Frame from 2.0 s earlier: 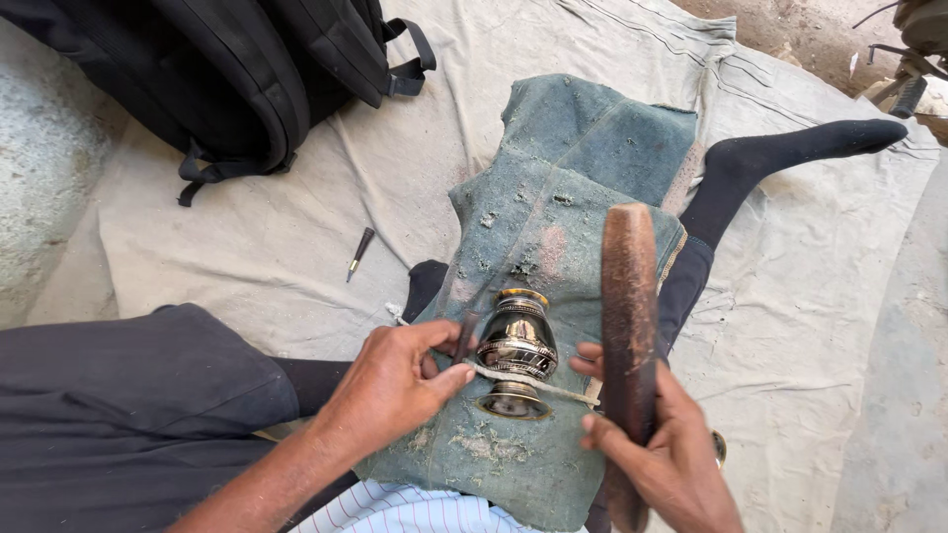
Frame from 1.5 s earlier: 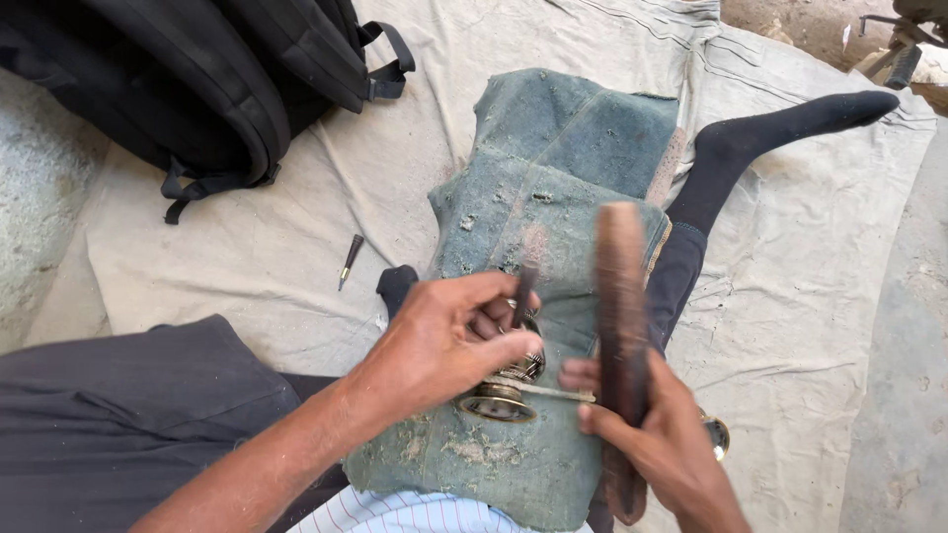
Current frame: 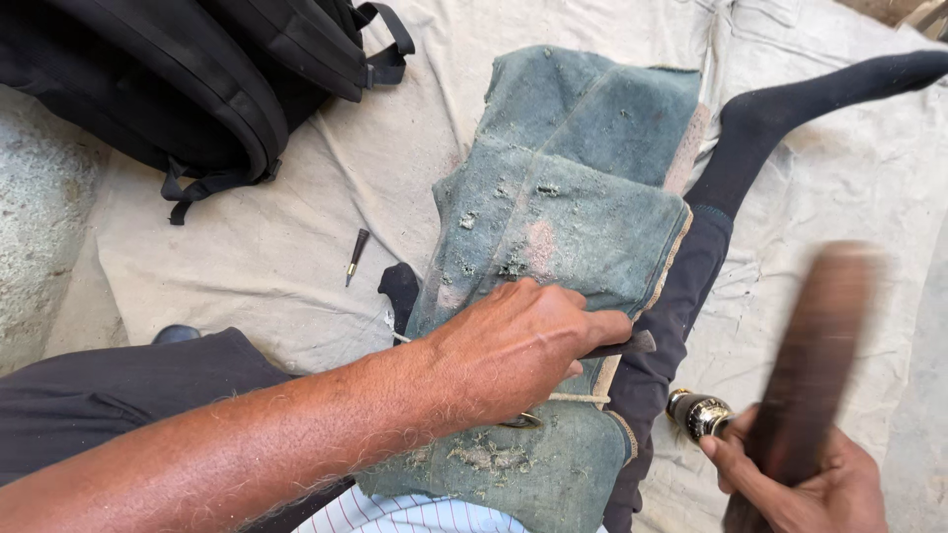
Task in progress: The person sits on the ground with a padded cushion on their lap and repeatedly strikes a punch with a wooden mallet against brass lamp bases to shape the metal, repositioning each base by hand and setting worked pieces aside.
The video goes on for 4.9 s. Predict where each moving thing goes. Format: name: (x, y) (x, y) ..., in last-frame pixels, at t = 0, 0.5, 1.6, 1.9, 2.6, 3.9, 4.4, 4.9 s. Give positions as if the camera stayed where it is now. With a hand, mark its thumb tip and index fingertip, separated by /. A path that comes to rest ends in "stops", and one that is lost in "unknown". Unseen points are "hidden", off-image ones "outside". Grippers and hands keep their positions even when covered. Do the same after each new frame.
wooden mallet: (807, 385) (834, 397) (751, 375) (797, 330) (764, 335) (817, 268) (787, 247) (693, 316)
dark steel punch: (619, 346) (600, 324) (598, 343) (581, 308) (577, 332) (554, 327) (563, 308) (536, 330)
left hand: (577, 376)/(621, 335) (580, 364)/(611, 309) (573, 377)/(600, 338) (564, 355)/(585, 298) (563, 371)/(580, 316) (557, 367)/(556, 315) (554, 351)/(569, 294) (548, 362)/(538, 327)
right hand: (715, 460)/(741, 440) (730, 447)/(756, 428) (747, 447)/(765, 366) (748, 411)/(792, 369) (763, 403)/(795, 341) (794, 394)/(801, 285) (779, 377)/(795, 274) (762, 365)/(736, 260)

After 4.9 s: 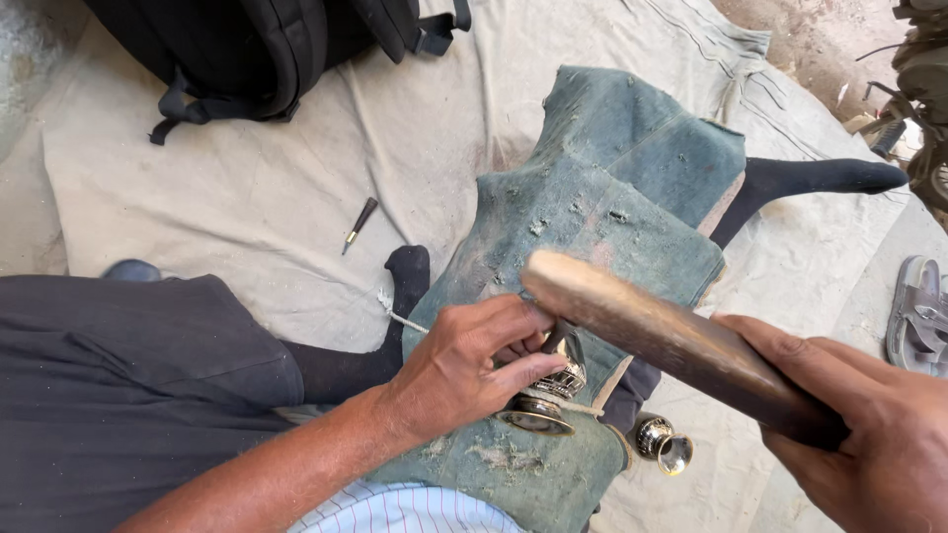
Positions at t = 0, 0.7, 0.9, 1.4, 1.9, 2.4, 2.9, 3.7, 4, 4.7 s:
wooden mallet: (689, 348) (713, 308) (738, 253) (736, 242) (636, 363) (635, 368) (680, 435) (757, 433) (748, 504) (755, 406)
dark steel punch: (554, 338) (557, 316) (546, 313) (526, 335) (498, 349) (597, 327) (645, 359) (636, 375) (638, 363) (646, 364)
engraved brass lamp base: (551, 376) (551, 376) (551, 376) (551, 376) (545, 364) (561, 407) stops
left hand: (562, 370)/(556, 335) (556, 353)/(565, 314) (551, 357)/(547, 305) (540, 362)/(528, 324) (496, 385)/(499, 353) (586, 371)/(599, 330) (612, 359)/(648, 349) (571, 366)/(633, 362) (600, 390)/(638, 352) (598, 367)/(645, 352)
right hand: (740, 400)/(738, 307) (748, 390)/(763, 292) (737, 366)/(735, 266) (747, 374)/(748, 255) (593, 421)/(603, 357) (589, 417)/(609, 365) (605, 471)/(629, 448) (656, 461)/(676, 456) (695, 468)/(718, 458) (689, 436)/(692, 410)

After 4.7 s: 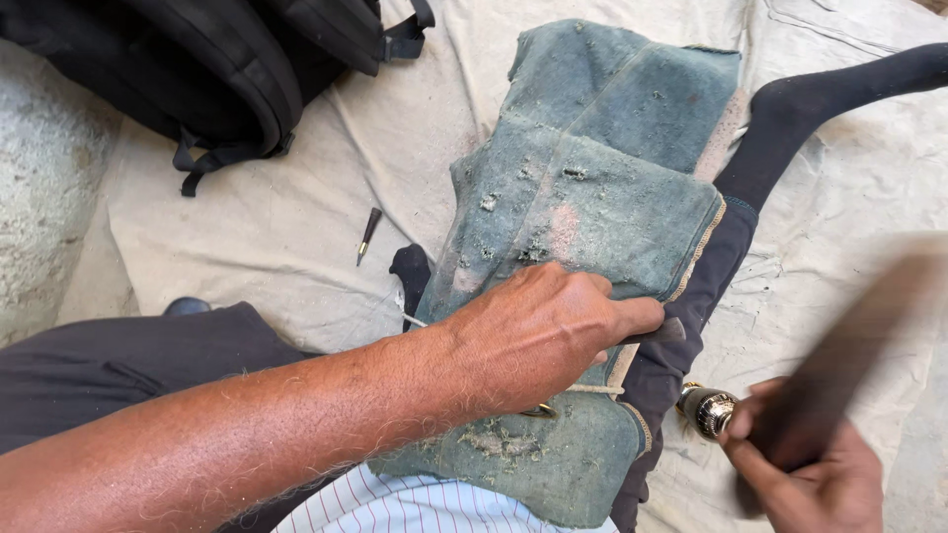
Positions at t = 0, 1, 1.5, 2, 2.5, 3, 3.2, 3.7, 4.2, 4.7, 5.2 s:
wooden mallet: (837, 370) (791, 341) (753, 338) (783, 343) (709, 310) (784, 318) (777, 320) (799, 269) (890, 222) (905, 211) (750, 211)
dark steel punch: (655, 333) (634, 338) (618, 324) (602, 305) (609, 326) (586, 320) (585, 310) (597, 313) (564, 303) (570, 298) (543, 299)
left hand: (601, 343)/(653, 320) (595, 370)/(648, 323) (592, 363)/(620, 314) (593, 341)/(610, 294) (591, 359)/(619, 310) (580, 357)/(588, 301) (579, 352)/(587, 295) (580, 351)/(597, 300) (566, 345)/(561, 294) (563, 336)/(575, 279) (552, 340)/(543, 286)
right hand: (755, 412)/(759, 382) (730, 414)/(754, 362) (784, 429)/(792, 387) (804, 438)/(813, 387) (765, 380)/(784, 326) (801, 383)/(810, 350) (844, 409)/(854, 337) (816, 397)/(805, 318) (835, 372)/(835, 290) (820, 351)/(842, 317) (810, 323)/(820, 250)

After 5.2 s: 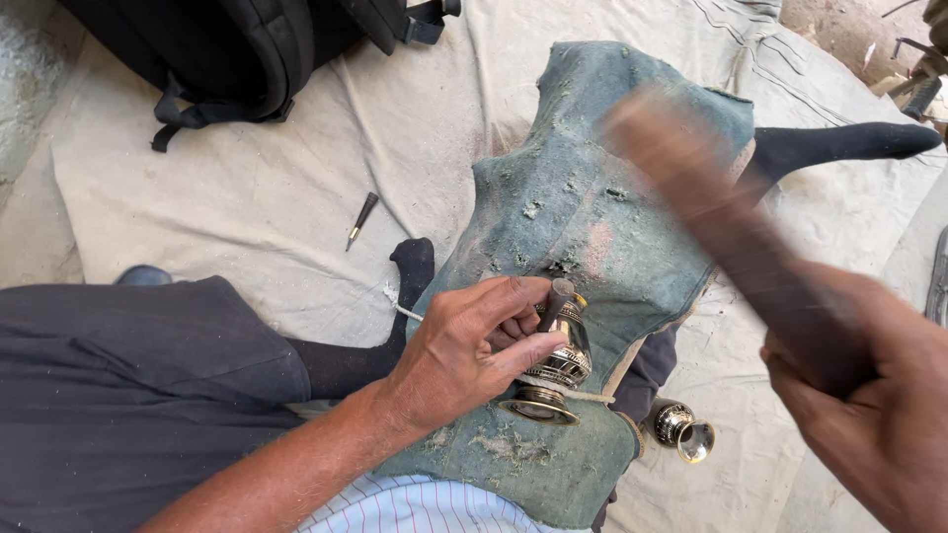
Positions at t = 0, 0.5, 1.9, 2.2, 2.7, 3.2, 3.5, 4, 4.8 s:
wooden mallet: (741, 244) (694, 295) (714, 396) (757, 391) (700, 395) (818, 385) (702, 359) (776, 351) (799, 307)
dark steel punch: (552, 306) (524, 326) (671, 341) (678, 353) (655, 352) (662, 338) (658, 349) (644, 339) (633, 326)
left hand: (557, 346)/(553, 293) (551, 346)/(543, 307) (595, 366)/(629, 324) (604, 347)/(641, 334) (596, 376)/(627, 334) (599, 367)/(633, 318) (598, 376)/(636, 334) (594, 371)/(624, 320) (599, 360)/(622, 310)
right hand: (781, 350)/(798, 286) (813, 388)/(800, 313) (659, 453)/(677, 424) (672, 448)/(695, 413) (711, 465)/(718, 427) (711, 434)/(743, 400) (705, 435)/(723, 395) (733, 421)/(755, 381) (765, 379)/(756, 346)

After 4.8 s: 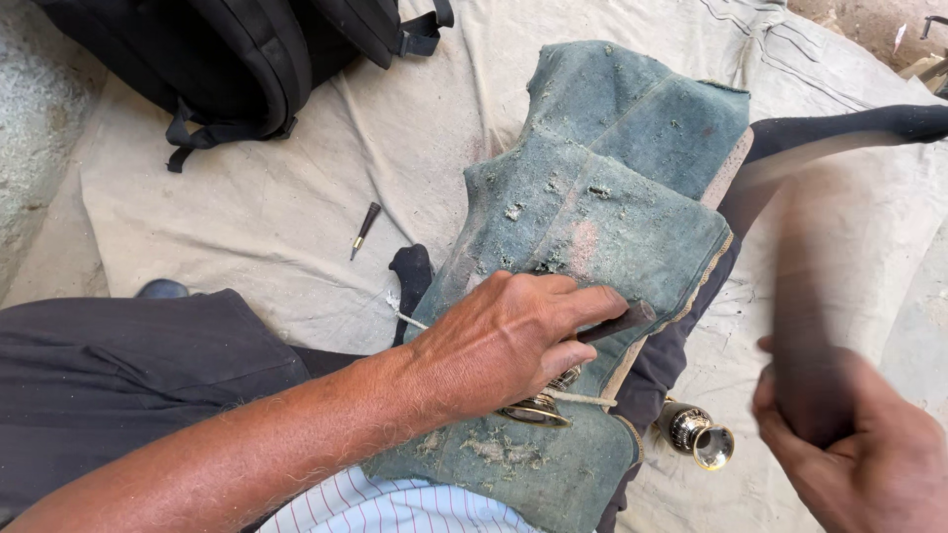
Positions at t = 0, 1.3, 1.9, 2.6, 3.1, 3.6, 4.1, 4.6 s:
wooden mallet: (812, 303) (715, 395) (697, 390) (871, 426) (914, 404) (792, 369) (707, 385) (941, 387)
dark steel punch: (613, 324) (291, 279) (309, 265) stops
dark steel punch: (364, 230) (364, 230) (455, 211) (579, 333) (609, 349) (605, 340) (606, 340) (573, 319)
left hand: (595, 362)/(617, 311) (377, 218)/(368, 220) (471, 219)/(476, 225) (567, 366)/(570, 332) (579, 365)/(602, 317) (575, 362)/(601, 309) (573, 362)/(599, 307) (563, 350)/(567, 286)
right hand: (778, 381)/(768, 346) (633, 428)/(646, 417) (652, 416)/(672, 366) (671, 440)/(711, 418) (728, 479)/(775, 468) (742, 471)/(782, 440) (733, 471)/(762, 449) (758, 428)/(817, 379)

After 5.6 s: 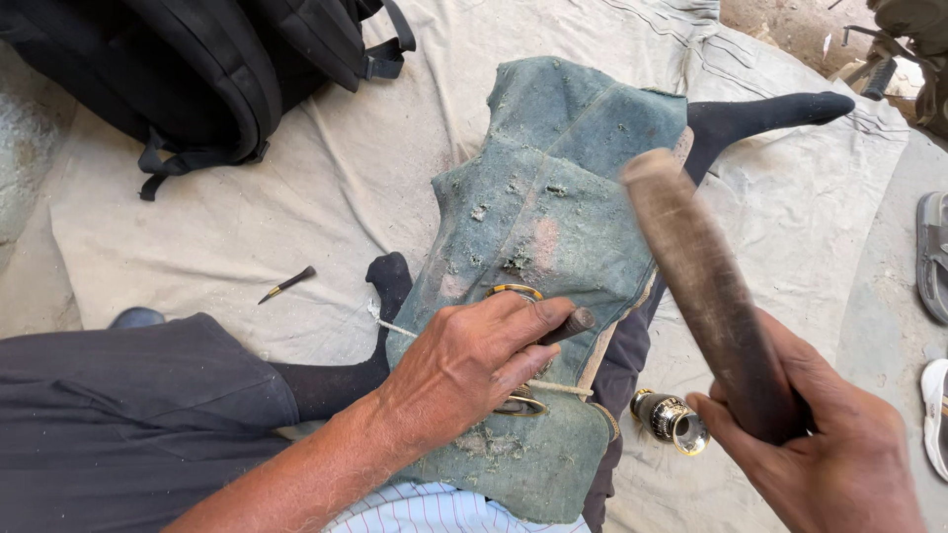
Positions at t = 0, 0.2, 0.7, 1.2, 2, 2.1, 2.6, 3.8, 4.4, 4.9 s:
wooden mallet: (714, 299) (729, 304) (709, 325) (732, 346) (910, 283) (834, 276) (777, 269) (705, 275) (709, 226) (702, 288)
dark steel punch: (566, 327) (569, 329) (544, 314) (554, 317) (532, 309) (531, 306) (540, 312) (516, 301) (519, 305) (477, 327)
left hand: (556, 358)/(571, 303) (554, 361)/(570, 310) (547, 347)/(545, 293) (552, 350)/(557, 292) (545, 345)/(544, 290) (542, 341)/(534, 286) (547, 345)/(540, 292) (532, 338)/(522, 281) (534, 339)/(524, 284) (507, 346)/(492, 294)
right hand: (713, 417)/(735, 322) (718, 419)/(738, 331) (772, 398)/(782, 317) (781, 406)/(790, 317) (784, 405)/(834, 339) (785, 393)/(821, 310) (808, 376)/(802, 274) (807, 342)/(780, 263) (761, 335)/(753, 222) (751, 381)/(777, 294)

